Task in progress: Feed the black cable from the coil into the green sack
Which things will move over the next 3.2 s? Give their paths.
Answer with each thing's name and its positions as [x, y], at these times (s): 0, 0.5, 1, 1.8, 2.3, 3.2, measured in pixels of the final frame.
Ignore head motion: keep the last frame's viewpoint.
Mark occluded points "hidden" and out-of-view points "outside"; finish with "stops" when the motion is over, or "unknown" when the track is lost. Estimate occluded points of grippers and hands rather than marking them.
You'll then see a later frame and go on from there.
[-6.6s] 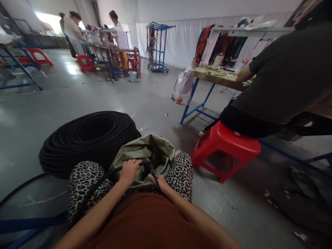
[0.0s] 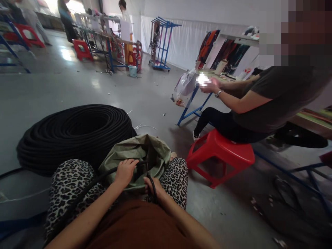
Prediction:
black cable: [106, 174] [105, 173] [105, 172] [105, 170] [106, 168] [108, 167]

